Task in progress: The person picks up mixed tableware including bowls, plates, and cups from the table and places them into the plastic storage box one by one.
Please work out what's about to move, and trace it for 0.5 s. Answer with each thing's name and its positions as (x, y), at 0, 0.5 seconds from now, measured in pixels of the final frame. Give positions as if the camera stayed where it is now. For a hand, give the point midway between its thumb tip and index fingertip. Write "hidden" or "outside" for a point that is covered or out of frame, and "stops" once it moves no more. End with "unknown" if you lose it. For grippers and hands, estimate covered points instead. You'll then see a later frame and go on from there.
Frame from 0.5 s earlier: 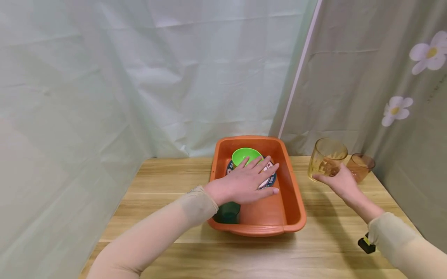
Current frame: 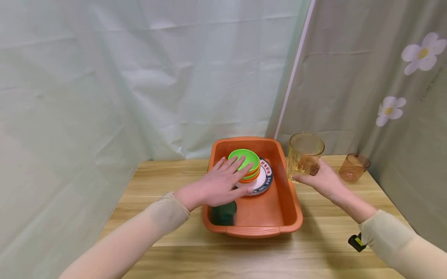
yellow transparent tumbler: (304, 157) (265, 166)
left hand: (246, 177) (228, 179)
right hand: (289, 168) (252, 178)

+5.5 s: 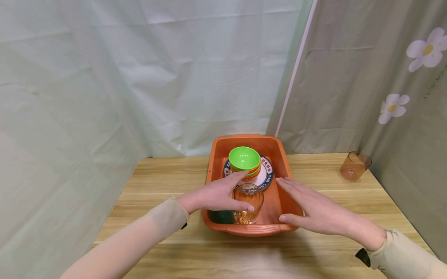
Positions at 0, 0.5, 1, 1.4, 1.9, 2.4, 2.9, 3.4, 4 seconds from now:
left hand: (243, 188) (238, 185) (231, 190) (239, 187) (262, 179) (270, 178) (282, 185) (292, 188) (301, 193)
right hand: (272, 198) (272, 197) (271, 199) (279, 191) (303, 181) (338, 183) (356, 177) (346, 171) (349, 170)

